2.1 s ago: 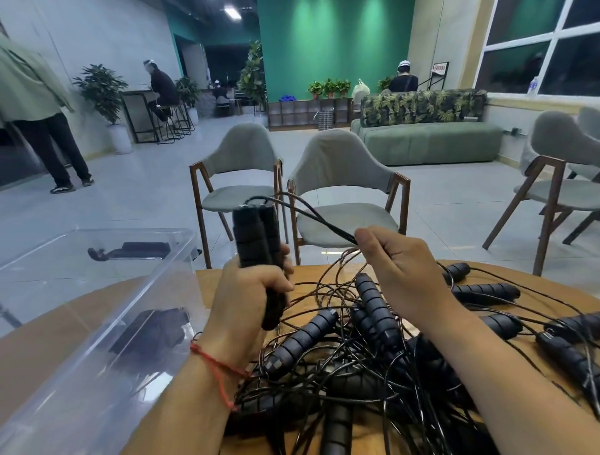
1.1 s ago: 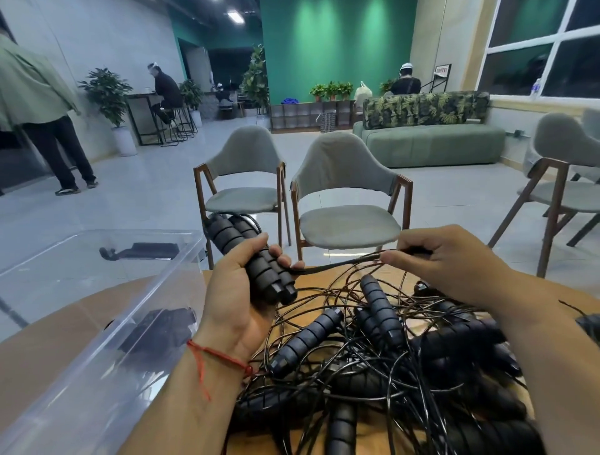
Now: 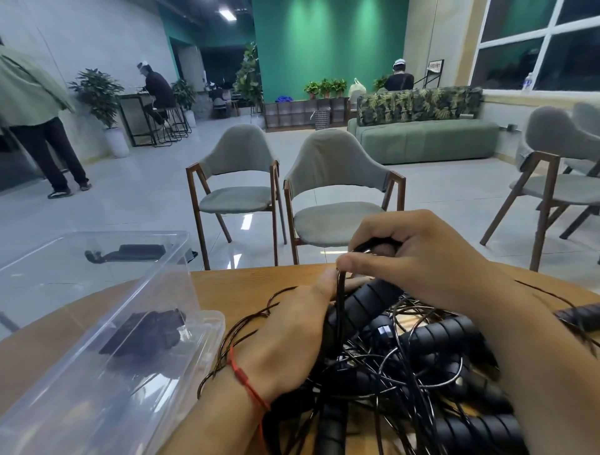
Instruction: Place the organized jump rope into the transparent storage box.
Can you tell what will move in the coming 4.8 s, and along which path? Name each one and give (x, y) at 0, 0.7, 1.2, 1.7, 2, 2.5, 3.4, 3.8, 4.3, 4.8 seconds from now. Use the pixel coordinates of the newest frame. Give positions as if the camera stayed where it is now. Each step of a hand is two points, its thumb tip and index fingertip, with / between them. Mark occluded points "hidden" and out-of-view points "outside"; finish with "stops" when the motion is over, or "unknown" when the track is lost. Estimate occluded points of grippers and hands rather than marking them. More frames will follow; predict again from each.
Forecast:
black jump rope with foam handles: (356, 310) (376, 317) (282, 256) (264, 258) (273, 265) (312, 297) (353, 313) (312, 273) (269, 269) (271, 277)
left hand: (341, 265)/(379, 278) (343, 305)/(375, 278) (261, 255)/(293, 255) (244, 259)/(260, 261) (247, 256)/(253, 261) (285, 266)/(306, 306) (325, 308)/(350, 280) (286, 276)/(315, 268) (250, 262)/(285, 267) (261, 272)/(285, 275)
right hand: (342, 263)/(353, 264) (357, 275)/(351, 273) (295, 280)/(286, 278) (296, 294)/(303, 300) (322, 293)/(344, 294) (323, 251)/(334, 261) (346, 241)/(354, 256) (332, 256)/(330, 262) (301, 274)/(303, 287) (280, 312)/(281, 278)

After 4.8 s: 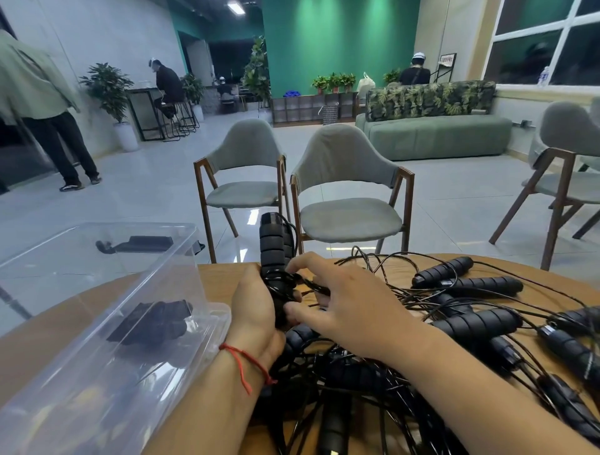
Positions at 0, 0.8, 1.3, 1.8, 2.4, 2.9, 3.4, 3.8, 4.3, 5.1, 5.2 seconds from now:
black jump rope with foam handles: (277, 270) (295, 273) (268, 262) (312, 269) (368, 331) (326, 282) (282, 271) (240, 266) (280, 269) (334, 299) (338, 305)
left hand: (267, 266)/(291, 269) (286, 262)/(309, 280) (250, 229)/(281, 251) (303, 252)/(312, 264) (354, 317)/(351, 314) (302, 270)/(331, 268) (259, 264)/(298, 271) (225, 269)/(255, 266) (257, 264)/(291, 276) (333, 290)/(333, 285) (353, 305)/(342, 285)
right hand: (286, 306)/(287, 272) (300, 303)/(304, 293) (297, 280)/(296, 264) (319, 268)/(328, 264) (337, 305)/(355, 294) (328, 272)/(333, 287) (319, 273)/(317, 272) (340, 259)/(356, 266) (312, 270)/(313, 272) (327, 269)/(340, 267) (326, 276)/(341, 273)

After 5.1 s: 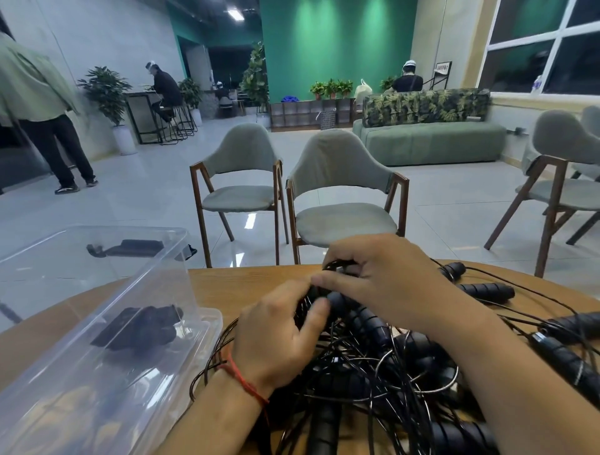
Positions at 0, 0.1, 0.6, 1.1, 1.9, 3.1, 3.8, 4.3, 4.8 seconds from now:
black jump rope with foam handles: (323, 305) (327, 312) (343, 332) (253, 276) (262, 267) (332, 333) (236, 271) (232, 273) (273, 272)
left hand: (322, 297)/(323, 291) (343, 311)/(333, 290) (320, 314)/(326, 279) (229, 271)/(261, 265) (252, 264)/(249, 250) (323, 324)/(314, 282) (211, 265)/(248, 256) (203, 261)/(237, 266) (264, 261)/(263, 257)
right hand: (316, 275)/(329, 273) (315, 282)/(330, 279) (323, 290)/(340, 299) (303, 294)/(293, 287) (306, 288)/(331, 310) (319, 295)/(333, 303) (313, 277)/(316, 288) (329, 259)/(335, 278) (302, 300)/(331, 311)

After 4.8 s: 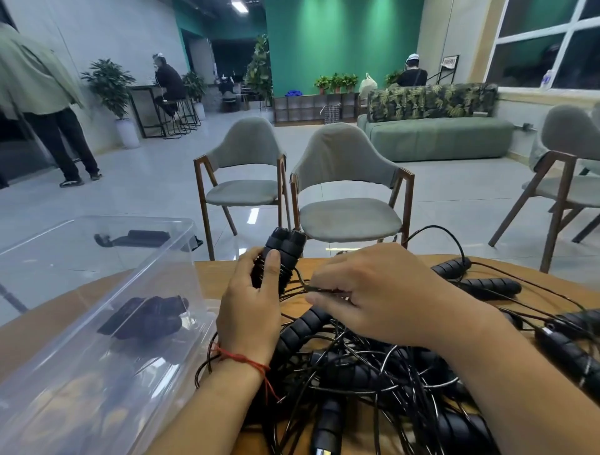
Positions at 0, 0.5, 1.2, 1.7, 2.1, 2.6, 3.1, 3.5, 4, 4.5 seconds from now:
black jump rope with foam handles: (279, 263) (330, 296) (340, 321) (307, 278) (301, 272) (298, 265) (286, 275) (277, 265) (261, 238) (339, 213)
left hand: (270, 253)/(268, 249) (331, 286)/(329, 270) (355, 330)/(332, 278) (289, 274)/(293, 245) (278, 256)/(307, 253) (283, 255)/(297, 242) (303, 264)/(285, 253) (297, 259)/(274, 238) (254, 230)/(263, 228) (297, 236)/(310, 203)
right hand: (309, 290)/(338, 302) (327, 253)/(339, 263) (332, 278)/(337, 275) (325, 270)/(317, 275) (303, 276)/(308, 261) (305, 274)/(302, 265) (315, 272)/(307, 289) (303, 264)/(290, 256) (284, 286)/(274, 237) (338, 222)/(343, 197)

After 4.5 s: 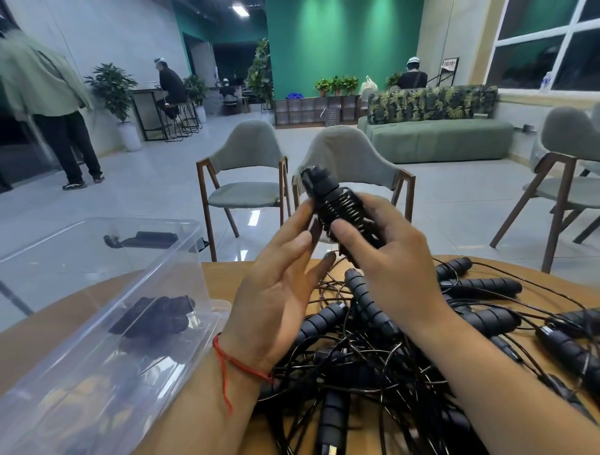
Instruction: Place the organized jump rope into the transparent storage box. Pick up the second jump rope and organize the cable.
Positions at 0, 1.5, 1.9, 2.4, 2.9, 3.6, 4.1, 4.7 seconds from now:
black jump rope with foam handles: (342, 214) outside (63, 274) (132, 347) (132, 356) (130, 353) (116, 350) (116, 350)
left hand: (302, 236)/(314, 205) outside outside outside outside outside outside (294, 282)/(298, 259)
right hand: (342, 222)/(346, 199) outside outside/(64, 273) (97, 367)/(125, 326) (105, 358)/(118, 338) (92, 340)/(115, 320) (69, 291)/(99, 261) (312, 226)/(311, 226)

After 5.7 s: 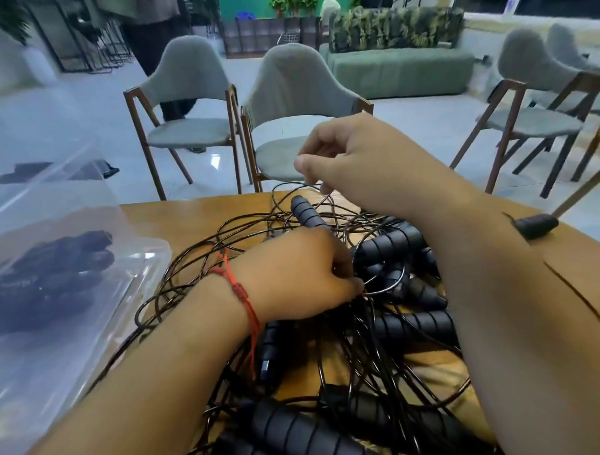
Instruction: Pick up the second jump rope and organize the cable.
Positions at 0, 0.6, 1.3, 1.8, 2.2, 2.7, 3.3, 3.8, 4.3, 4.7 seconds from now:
black jump rope with foam handles: (305, 433) (303, 422) (288, 370) (290, 368) (259, 345) (260, 344) (267, 336) (259, 345) (285, 295) (283, 207)
left hand: (371, 282)/(338, 290) (245, 132)/(249, 161) (293, 167)/(293, 203) (314, 202)/(324, 227) (201, 129)/(225, 143) (232, 154)/(253, 160) (251, 169)/(259, 197) (186, 87)/(212, 100) (165, 81)/(208, 108) (319, 208)/(315, 174)
right hand: (301, 158)/(304, 170) (282, 142)/(282, 161) (281, 153)/(296, 149) (297, 126)/(310, 129) (266, 160)/(285, 200) (275, 127)/(274, 148) (328, 108)/(311, 124) (199, 306)/(187, 255) (214, 236)/(202, 230) (281, 132)/(278, 140)

